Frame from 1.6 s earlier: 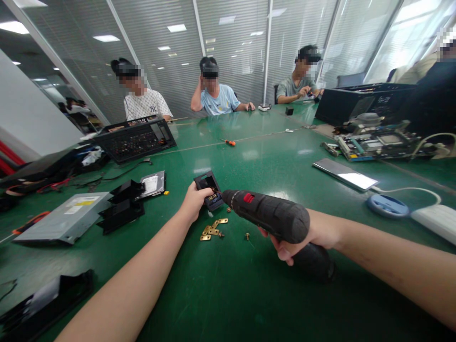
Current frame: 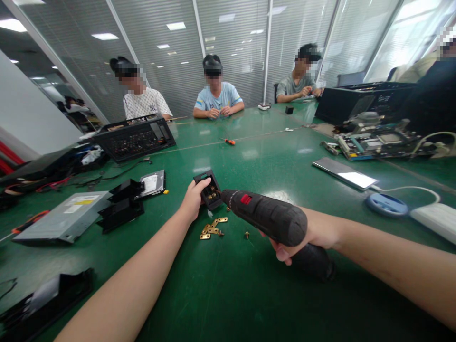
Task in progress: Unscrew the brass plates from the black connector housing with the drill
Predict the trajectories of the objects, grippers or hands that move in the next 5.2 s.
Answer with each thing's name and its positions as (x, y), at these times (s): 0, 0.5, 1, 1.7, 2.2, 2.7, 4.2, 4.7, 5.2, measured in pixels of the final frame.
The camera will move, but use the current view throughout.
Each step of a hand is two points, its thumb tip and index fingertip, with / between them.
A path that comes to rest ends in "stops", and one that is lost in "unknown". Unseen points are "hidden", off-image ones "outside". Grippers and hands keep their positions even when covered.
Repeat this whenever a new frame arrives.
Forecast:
black cordless drill: (271, 217) (272, 215) (274, 215) (276, 212) (277, 208) (277, 204) (282, 220) (282, 215) (275, 205)
left hand: (212, 180)/(211, 179) (210, 186)/(209, 182) (211, 190)/(210, 183) (211, 188)/(209, 183) (212, 187)/(210, 182) (205, 175)/(210, 180) (197, 175)/(206, 182) unknown
right hand: (284, 272)/(269, 245) (284, 270)/(267, 242) (284, 269)/(264, 236) (281, 262)/(262, 232) (285, 256)/(265, 230) (285, 247)/(264, 228) (289, 269)/(265, 240) (293, 266)/(265, 237) (287, 254)/(266, 230)

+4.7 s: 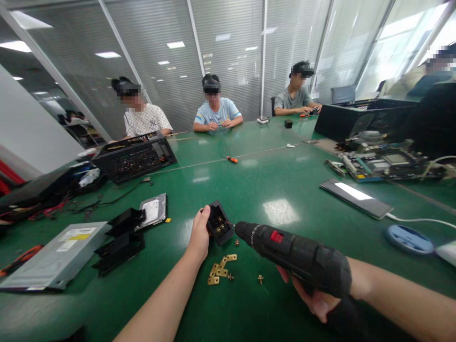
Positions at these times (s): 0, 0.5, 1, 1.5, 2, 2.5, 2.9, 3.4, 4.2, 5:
black cordless drill: (302, 258) (295, 249) (300, 259) (303, 251) (293, 265) (303, 261) (299, 266) (300, 261) (301, 256) (307, 280)
right hand: (328, 336)/(285, 284) (319, 321)/(286, 278) (324, 336)/(290, 287) (310, 317)/(268, 255) (296, 335)/(255, 248) (301, 330)/(259, 244) (296, 331)/(258, 249) (294, 321)/(264, 261) (295, 312)/(262, 237) (304, 292)/(349, 270)

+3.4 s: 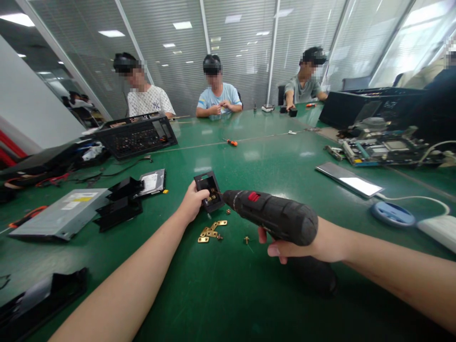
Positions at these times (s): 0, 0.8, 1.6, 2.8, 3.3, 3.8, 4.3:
left hand: (209, 194)/(209, 183) (209, 194)/(209, 184) (210, 193)/(209, 184) (212, 189)/(208, 182) (200, 173)/(210, 180) stops
right hand: (265, 259)/(246, 219) (267, 254)/(247, 199) (277, 238)/(306, 188) (279, 239)/(275, 209) (270, 239)/(259, 188) (278, 271)/(247, 194) (276, 275)/(250, 195)

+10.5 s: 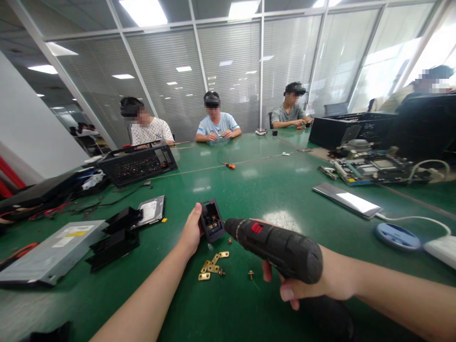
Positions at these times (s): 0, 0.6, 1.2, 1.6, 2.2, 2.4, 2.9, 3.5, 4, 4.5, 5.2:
black cordless drill: (282, 250) (282, 249) (282, 249) (283, 250) (280, 252) (279, 252) (280, 249) (281, 247) (280, 242) (275, 246) (282, 236)
right hand: (282, 309)/(249, 222) (282, 312)/(248, 222) (282, 310)/(249, 222) (282, 310)/(249, 222) (283, 316)/(250, 223) (282, 315)/(249, 223) (284, 312)/(248, 223) (289, 310)/(260, 276) (291, 298)/(264, 272) (289, 304)/(265, 281) (299, 279)/(274, 263)

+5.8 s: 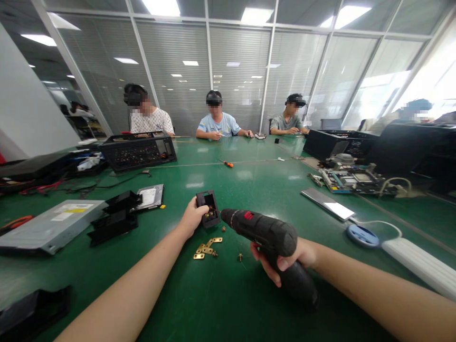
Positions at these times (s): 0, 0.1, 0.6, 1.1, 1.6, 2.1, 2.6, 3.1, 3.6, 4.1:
right hand: (280, 273)/(257, 259) (280, 275)/(255, 260) (289, 279)/(258, 261) (291, 279)/(259, 262) (289, 275)/(259, 262) (291, 273)/(260, 261) (289, 276)/(260, 262) (291, 276)/(260, 262) (288, 276)/(260, 263) (288, 277)/(261, 263)

